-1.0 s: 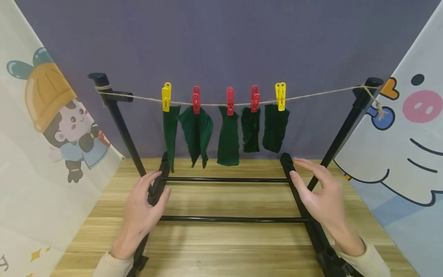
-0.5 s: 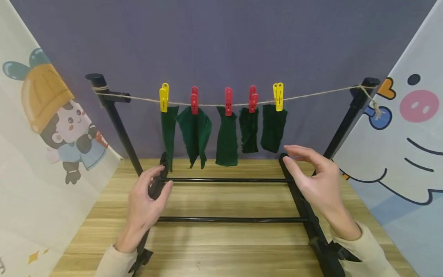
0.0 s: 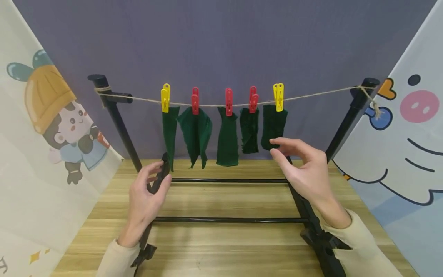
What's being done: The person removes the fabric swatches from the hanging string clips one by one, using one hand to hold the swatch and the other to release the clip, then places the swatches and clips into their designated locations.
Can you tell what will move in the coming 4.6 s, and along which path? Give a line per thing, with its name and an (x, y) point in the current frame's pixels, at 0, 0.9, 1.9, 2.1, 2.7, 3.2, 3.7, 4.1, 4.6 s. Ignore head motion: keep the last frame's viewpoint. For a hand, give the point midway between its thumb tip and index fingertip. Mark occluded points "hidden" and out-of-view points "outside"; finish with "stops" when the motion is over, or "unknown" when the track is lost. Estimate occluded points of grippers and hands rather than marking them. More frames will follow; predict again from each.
left hand: (166, 171) (164, 156) (167, 145) (167, 143) (168, 138) (168, 131) (166, 123) (168, 118) (169, 113)
right hand: (276, 149) (246, 139) (222, 118) (216, 111) (200, 98) (185, 94) (171, 88) (164, 86) (162, 82)

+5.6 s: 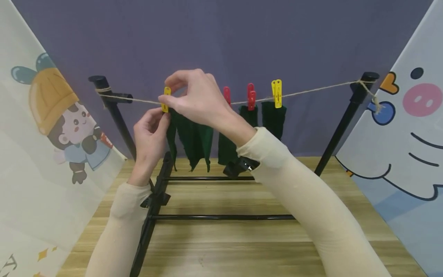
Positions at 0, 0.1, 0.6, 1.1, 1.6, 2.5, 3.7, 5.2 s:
yellow clothespin: (166, 99) (166, 99) (167, 97) (170, 93) (174, 90) (177, 93) (190, 115) (213, 140)
narrow green fabric swatch: (171, 136) (170, 136) (169, 135) (168, 136) (168, 138) (169, 140) (168, 147) (169, 160)
left hand: (170, 111) (169, 111) (167, 111) (167, 112) (167, 115) (168, 118) (167, 126) (168, 141)
right hand: (162, 91) (162, 91) (165, 87) (170, 83) (174, 81) (180, 85) (197, 112) (221, 137)

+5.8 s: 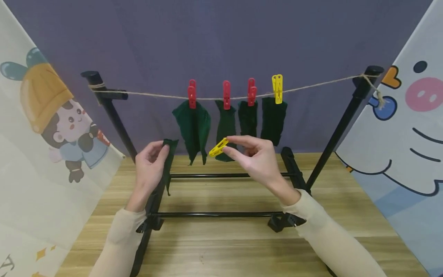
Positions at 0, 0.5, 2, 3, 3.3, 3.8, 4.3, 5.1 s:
yellow clothespin: (219, 148) (226, 157) (264, 178) (275, 189) (279, 194) (279, 208) (278, 223) (277, 228)
narrow green fabric swatch: (168, 164) (169, 170) (164, 193) (159, 214) (159, 219) (159, 226) (158, 234) (161, 237)
left hand: (169, 146) (170, 152) (164, 178) (159, 196) (160, 201) (166, 210) (169, 219) (175, 226)
right hand: (229, 146) (234, 157) (274, 177) (286, 189) (290, 193) (288, 206) (284, 223) (287, 229)

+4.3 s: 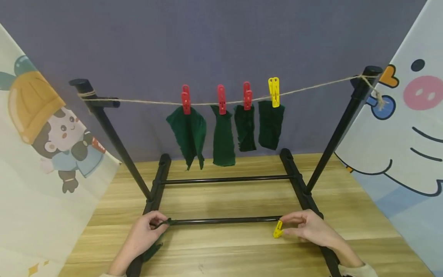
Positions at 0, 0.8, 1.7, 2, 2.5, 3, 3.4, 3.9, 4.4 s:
left hand: (167, 227) (173, 234) (174, 222) (174, 214) (173, 207) (175, 200) (177, 193) (178, 190) (186, 186)
right hand: (285, 228) (288, 234) (287, 221) (284, 215) (282, 209) (282, 204) (281, 200) (278, 193) (271, 185)

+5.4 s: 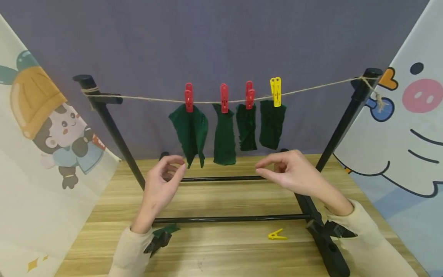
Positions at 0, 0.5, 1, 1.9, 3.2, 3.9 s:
left hand: (185, 165) (183, 157) (182, 150) (182, 139) (193, 116) (191, 110)
right hand: (260, 172) (253, 167) (253, 153) (243, 135) (211, 105) (191, 86)

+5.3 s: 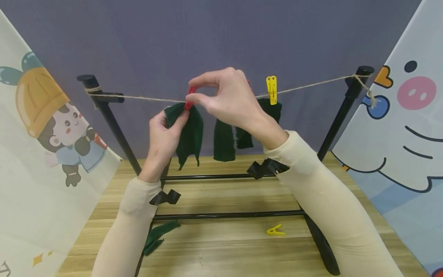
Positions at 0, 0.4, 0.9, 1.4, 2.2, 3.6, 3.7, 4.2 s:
red clothespin: (190, 98) (192, 97) (193, 95) (193, 91) (206, 103) (219, 125) (220, 126) (222, 135)
wide green fabric swatch: (188, 134) (189, 133) (187, 134) (185, 136) (184, 141) (182, 149) (182, 150) (181, 154)
left hand: (190, 111) (190, 110) (188, 111) (185, 114) (183, 121) (181, 130) (181, 131) (180, 135)
right hand: (187, 93) (190, 91) (194, 84) (197, 80) (212, 98) (227, 121) (227, 123) (229, 131)

